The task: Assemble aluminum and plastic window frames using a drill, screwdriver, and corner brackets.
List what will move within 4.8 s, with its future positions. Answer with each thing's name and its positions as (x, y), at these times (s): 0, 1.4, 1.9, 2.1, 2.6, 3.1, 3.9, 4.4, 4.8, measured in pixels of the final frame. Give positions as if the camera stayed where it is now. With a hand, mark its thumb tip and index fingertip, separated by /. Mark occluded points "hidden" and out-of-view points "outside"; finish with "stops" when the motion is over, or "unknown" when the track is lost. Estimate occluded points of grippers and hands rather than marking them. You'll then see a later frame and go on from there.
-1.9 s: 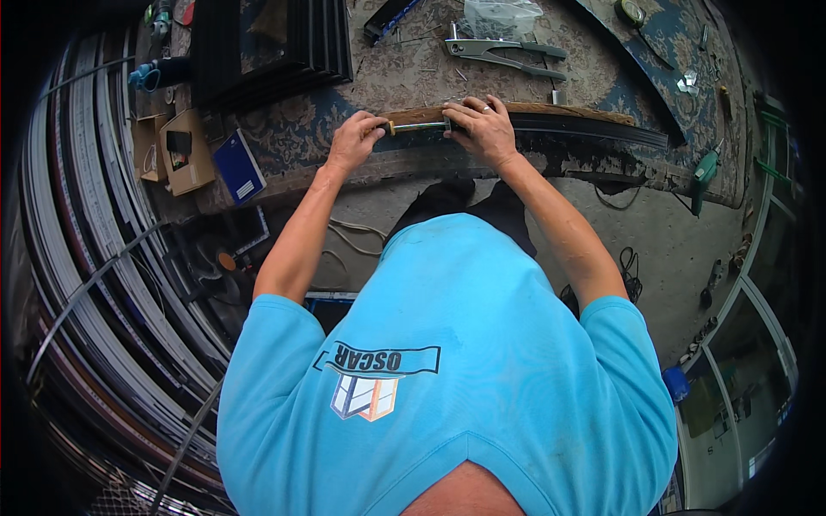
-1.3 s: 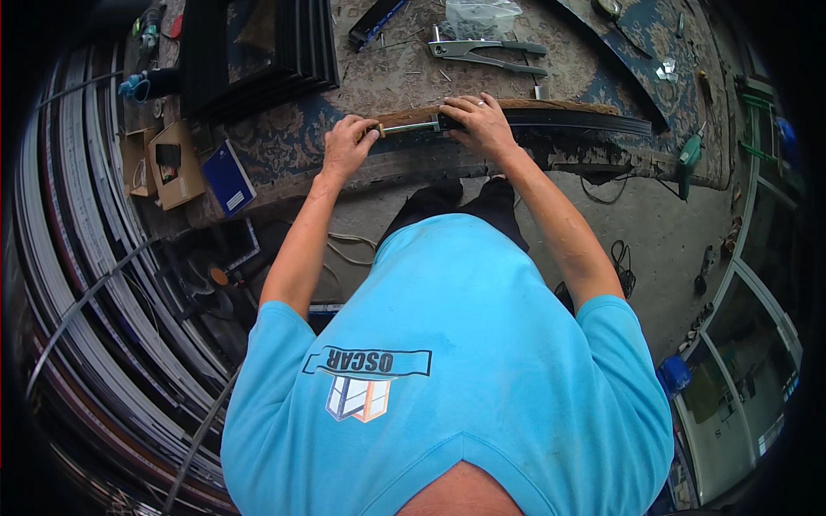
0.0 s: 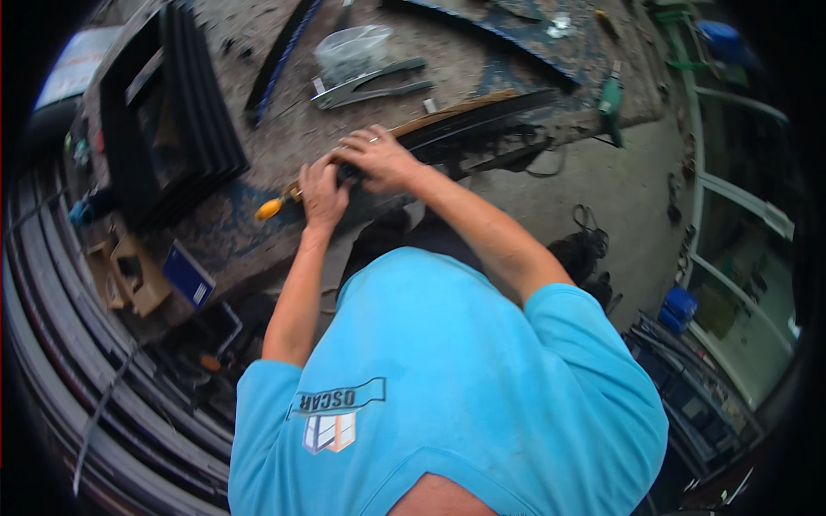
green electric drill: (610, 98) (608, 161) (419, 198) (405, 205) (383, 195) (386, 187) (410, 91) (420, 77) (404, 93)
long black aluminum profile: (454, 125) (448, 124) (450, 124) (450, 125) (446, 124) (448, 123) (439, 129) (431, 134) (459, 123)
right hand: (364, 179)/(336, 151) (615, 171)/(609, 160) (432, 221)/(444, 172) (420, 228)/(432, 178) (410, 210)/(410, 165) (414, 196)/(413, 156) (425, 115)/(427, 66) (423, 96)/(423, 59) (376, 172)/(358, 145)

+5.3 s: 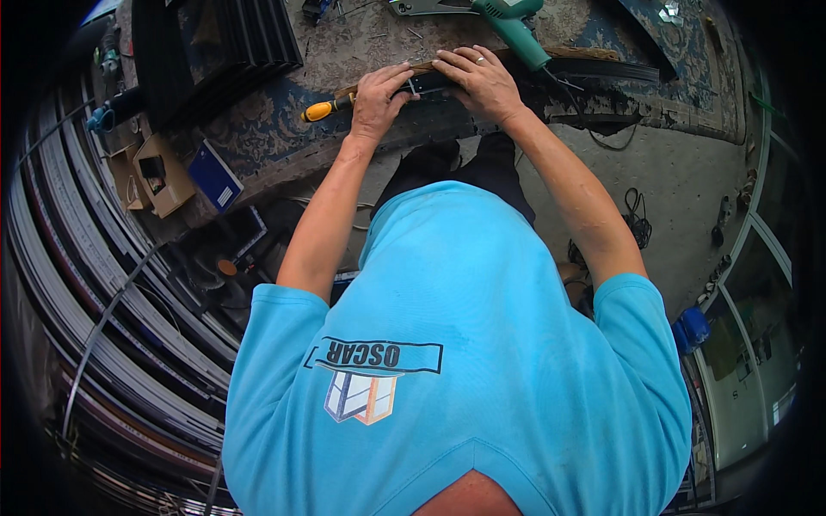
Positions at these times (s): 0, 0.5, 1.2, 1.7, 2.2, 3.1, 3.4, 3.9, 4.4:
green electric drill: (511, 15) (511, 15) (511, 15) (511, 15) (511, 15) (511, 15) (511, 15) outside (554, 41)
long black aluminum profile: (552, 67) (554, 67) (548, 62) (551, 63) (554, 64) (553, 65) (552, 68) (532, 63) (535, 66)
left hand: (413, 95)/(412, 72) (412, 93)/(411, 71) (413, 99)/(408, 67) (422, 97)/(398, 77) (425, 93)/(401, 78) (425, 99)/(404, 83) (428, 96)/(413, 71) (436, 92)/(416, 74) (435, 94)/(422, 78)
right hand: (453, 87)/(435, 61) (453, 86)/(434, 61) (448, 83)/(430, 56) (449, 86)/(430, 58) (452, 90)/(434, 60) (455, 89)/(434, 60) (456, 74)/(451, 45) (502, 21)/outside (571, 45)/(585, 40)

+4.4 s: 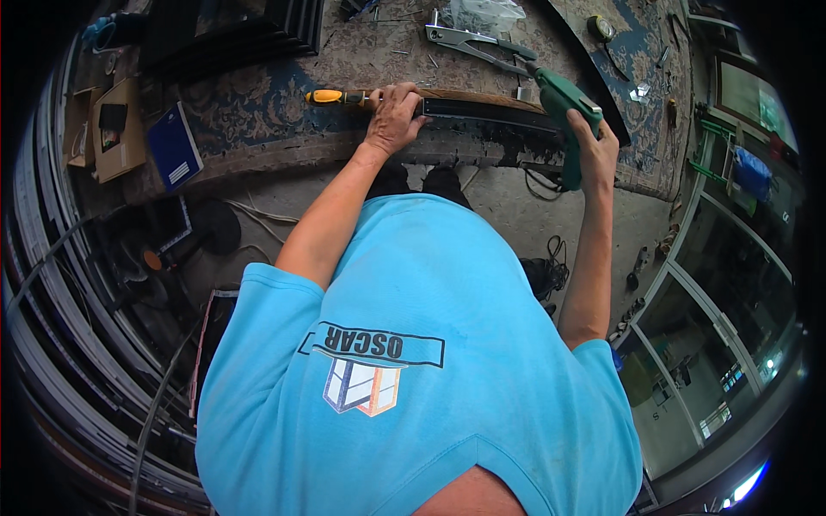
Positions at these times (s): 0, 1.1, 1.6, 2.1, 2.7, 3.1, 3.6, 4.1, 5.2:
green electric drill: (568, 106) (474, 129) (447, 120) (436, 126) (439, 126) (445, 115) (458, 148) (447, 151) (457, 122)
long black aluminum profile: (523, 117) (538, 122) (521, 114) (529, 114) (529, 114) (573, 129) (548, 124) (523, 120) (567, 131)
right hand: (572, 110)/(576, 107) (480, 153)/(501, 128) (458, 152)/(480, 120) (452, 157)/(473, 120) (452, 155)/(472, 118) (453, 147)/(475, 112) (462, 178)/(484, 135) (451, 180)/(473, 141) (451, 146)/(479, 126)

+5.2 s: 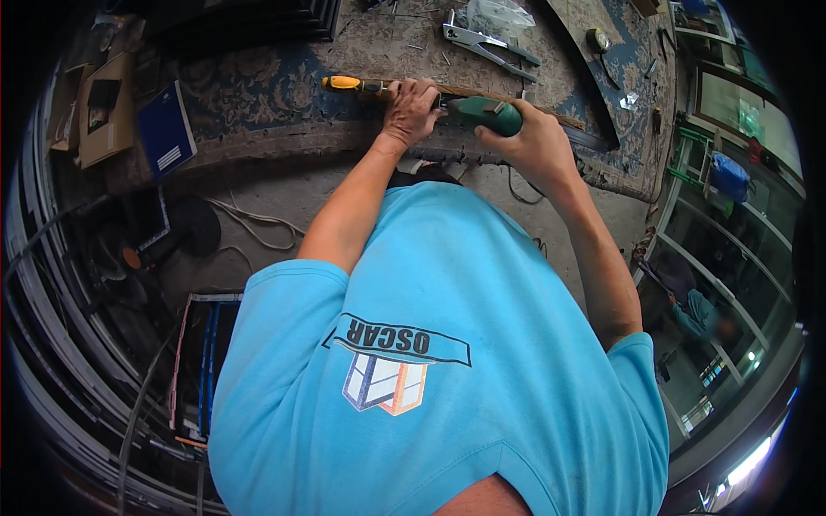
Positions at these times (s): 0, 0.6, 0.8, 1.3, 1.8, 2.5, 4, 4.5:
green electric drill: (485, 115) (511, 131) (596, 169) (636, 167) stops
grey hand rivet gun: (485, 46) (485, 46) (485, 46) (485, 46) (485, 46) (508, 49) (485, 118) (482, 116)
long black aluminum profile: (568, 133) (553, 126) (525, 119) (541, 123) (542, 124) (525, 117) (554, 125) (554, 125)
left hand: (438, 114)/(437, 96) (436, 112)/(433, 93) (430, 112)/(428, 92) (409, 115)/(404, 95) (414, 114)/(410, 81) (434, 121)/(434, 91) (501, 71)/(506, 66) (477, 53)/(474, 50)
right hand: (474, 138)/(498, 122) (504, 159)/(527, 141) (591, 181)/(597, 163) (620, 167)/(643, 173) (613, 137)/(626, 130) (511, 77)/(522, 69) (492, 136)/(486, 118) (490, 135)/(485, 115)

